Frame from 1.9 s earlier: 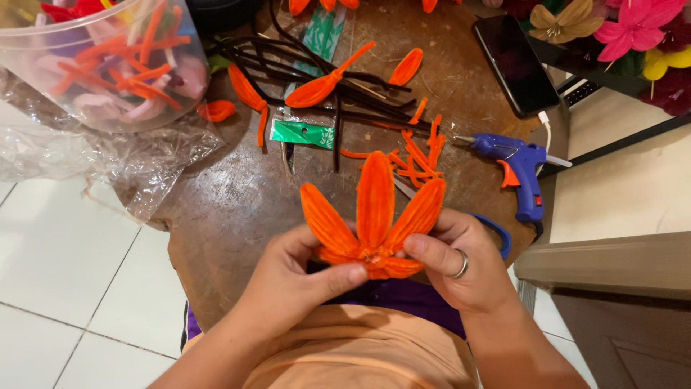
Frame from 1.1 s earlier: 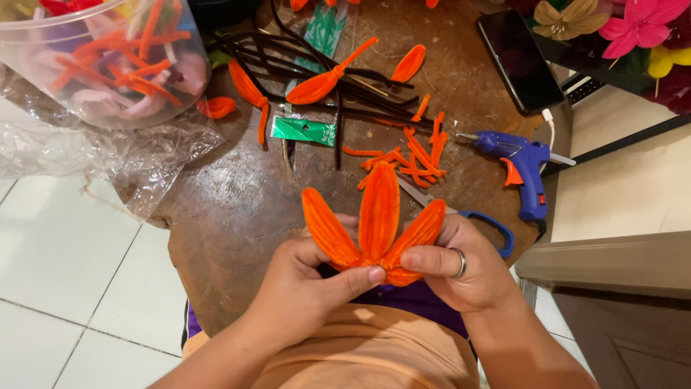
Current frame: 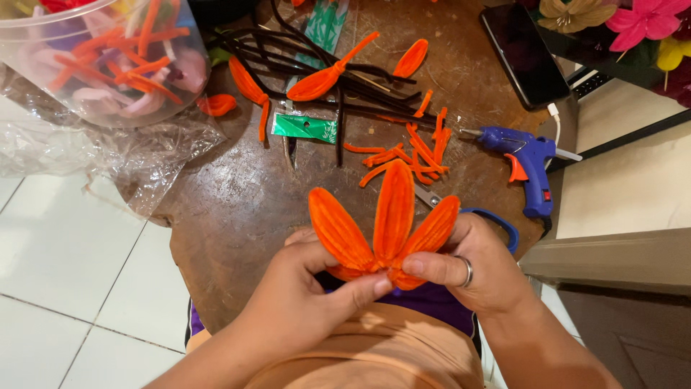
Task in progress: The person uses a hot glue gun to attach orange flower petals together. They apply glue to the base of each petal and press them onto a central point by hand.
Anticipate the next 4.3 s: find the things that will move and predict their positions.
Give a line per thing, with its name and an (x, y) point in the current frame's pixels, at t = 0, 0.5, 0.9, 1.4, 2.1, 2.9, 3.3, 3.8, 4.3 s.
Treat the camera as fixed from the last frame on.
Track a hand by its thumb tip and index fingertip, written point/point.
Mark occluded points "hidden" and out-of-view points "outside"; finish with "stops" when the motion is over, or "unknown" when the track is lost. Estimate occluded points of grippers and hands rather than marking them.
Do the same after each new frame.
orange six-petal pipe-cleaner flower: (384, 260) (383, 263) (389, 266) (381, 268) (379, 265) (354, 232) (317, 215) (333, 219) (344, 220)
left hand: (389, 282)/(388, 271) (391, 277)/(386, 279) (395, 281)/(394, 279) (383, 286)/(381, 286) (383, 278)/(378, 276) (358, 243)/(361, 240) (325, 225)/(329, 222) (342, 228)/(348, 218) (347, 229)/(356, 224)
right hand: (406, 263)/(399, 261) (403, 265)/(401, 276) (421, 271)/(408, 278) (407, 263)/(401, 281) (397, 263)/(394, 274) (485, 237)/(434, 179) (337, 381)/(342, 359) (399, 254)/(420, 189) (395, 239)/(403, 207)

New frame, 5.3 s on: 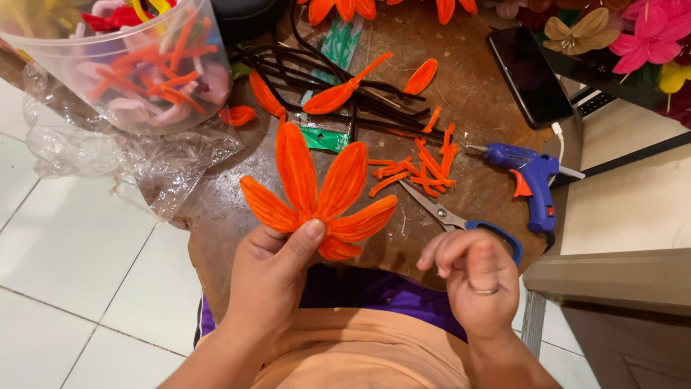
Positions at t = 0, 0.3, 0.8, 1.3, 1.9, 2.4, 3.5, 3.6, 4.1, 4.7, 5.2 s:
orange six-petal pipe-cleaner flower: (315, 219) (339, 226) (345, 229) (352, 235) (361, 239) (375, 251) (408, 231) (416, 229) (427, 222) (434, 222) (421, 225)
left hand: (318, 227)/(326, 218) (341, 232)/(348, 223) (349, 238)/(357, 236) (357, 243)/(363, 237) (365, 247)/(368, 242) (379, 258)/(384, 260) (367, 311)/(395, 243) (360, 293)/(382, 261) (326, 257)/(317, 258) (311, 285)/(311, 296) (407, 333)/(406, 252)
right hand: (468, 243)/(447, 251) (426, 239)/(394, 220) (439, 245)/(442, 202) (446, 240)/(438, 211) (419, 272)/(422, 246) (387, 259)/(386, 248) (411, 259)/(402, 234) (426, 250)/(406, 232) (435, 232)/(422, 205) (444, 234)/(432, 225) (427, 258)/(422, 229)

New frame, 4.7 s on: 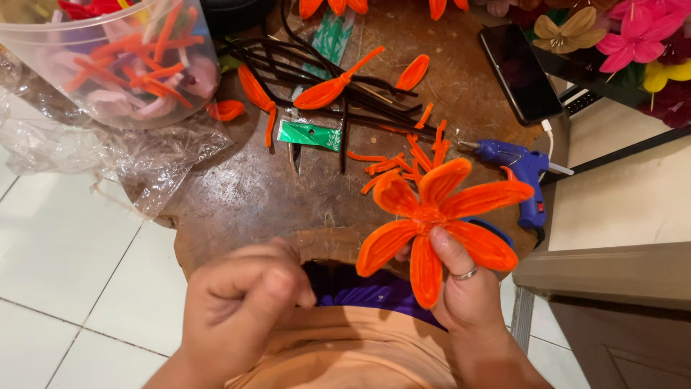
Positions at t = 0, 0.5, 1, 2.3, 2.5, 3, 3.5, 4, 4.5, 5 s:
orange six-petal pipe-cleaner flower: (426, 218) (414, 220) (371, 252) (330, 249) (343, 254) (386, 242) (370, 276) (370, 297) (380, 310) (381, 310)
left hand: (302, 283)/(302, 294) (400, 331)/(399, 248) (354, 324)/(361, 262) (338, 255)/(348, 233) (328, 256)/(369, 245) (337, 350)/(342, 220) (373, 280)/(376, 289) (377, 296)/(352, 320) (390, 313)/(374, 334) (387, 307)/(374, 326)
right hand: (437, 230)/(425, 221) (420, 254)/(415, 225) (392, 288)/(380, 252) (407, 256)/(425, 206) (406, 267)/(395, 235) (420, 220)/(421, 210) (378, 269)/(373, 230) (368, 288)/(362, 256) (371, 301)/(365, 273) (375, 292)/(359, 248)

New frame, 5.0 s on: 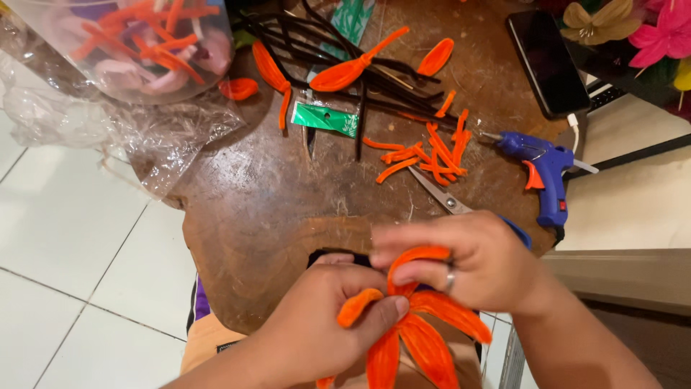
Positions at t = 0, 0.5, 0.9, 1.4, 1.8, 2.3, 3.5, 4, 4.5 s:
orange six-petal pipe-cleaner flower: (399, 303) (399, 299) (398, 302) (400, 306) (400, 306) (386, 232) (385, 277) (382, 278) (381, 282)
left hand: (405, 300)/(391, 318) (400, 299)/(397, 310) (406, 302)/(373, 326) (405, 305)/(375, 326) (404, 309)/(382, 328) (261, 229)/(357, 188) (391, 278)/(398, 273) (389, 281)/(375, 301) (388, 272)/(375, 295)
right hand: (393, 283)/(378, 237) (392, 287)/(373, 246) (389, 263)/(378, 239) (389, 283)/(375, 257) (407, 287)/(376, 254) (444, 194)/(434, 186) (391, 271)/(394, 220) (390, 255)/(388, 239) (391, 256)/(385, 226)

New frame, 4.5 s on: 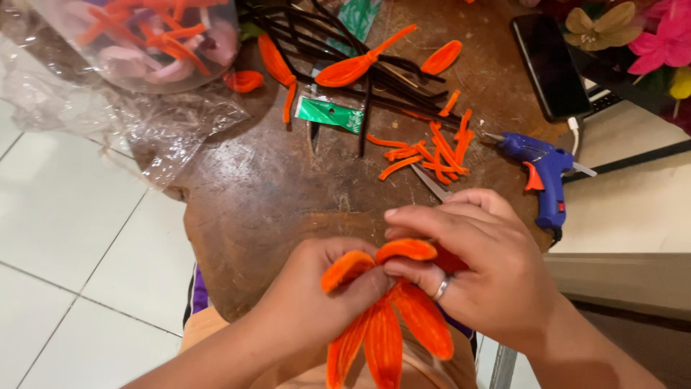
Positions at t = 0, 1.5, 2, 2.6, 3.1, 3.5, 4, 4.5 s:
orange six-petal pipe-cleaner flower: (385, 278) (390, 287) (393, 271) (394, 211) (379, 254) (387, 264) (390, 281) (389, 286)
left hand: (392, 269)/(379, 292) (392, 279)/(380, 301) (391, 266)/(374, 285) (296, 231)/(357, 165) (387, 257)/(380, 255) (389, 263)/(382, 281) (385, 280)/(384, 296) (390, 284)/(390, 299)
right hand: (396, 252)/(392, 222) (398, 271)/(394, 242) (400, 241)/(402, 219) (443, 188)/(447, 178) (415, 238)/(418, 212) (407, 247)/(396, 225) (429, 261)/(390, 252) (416, 277)/(402, 242)

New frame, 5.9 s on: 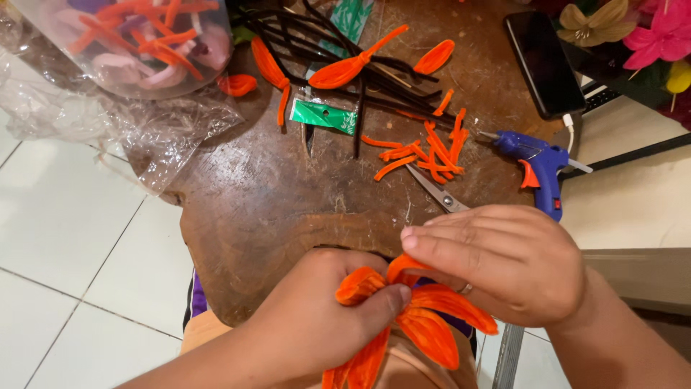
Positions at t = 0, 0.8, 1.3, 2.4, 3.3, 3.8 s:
orange six-petal pipe-cleaner flower: (398, 294) (396, 287) (396, 283) (406, 251) (402, 246) (402, 268)
left hand: (405, 290)/(382, 316) (403, 280)/(375, 305) (400, 277)/(376, 305) (355, 253)/(391, 203) (389, 270)/(410, 223) (403, 274)/(392, 287)
right hand: (439, 270)/(410, 245) (414, 281)/(414, 234) (431, 269)/(415, 232) (425, 231)/(427, 211) (443, 225)/(443, 206) (416, 260)/(413, 223)

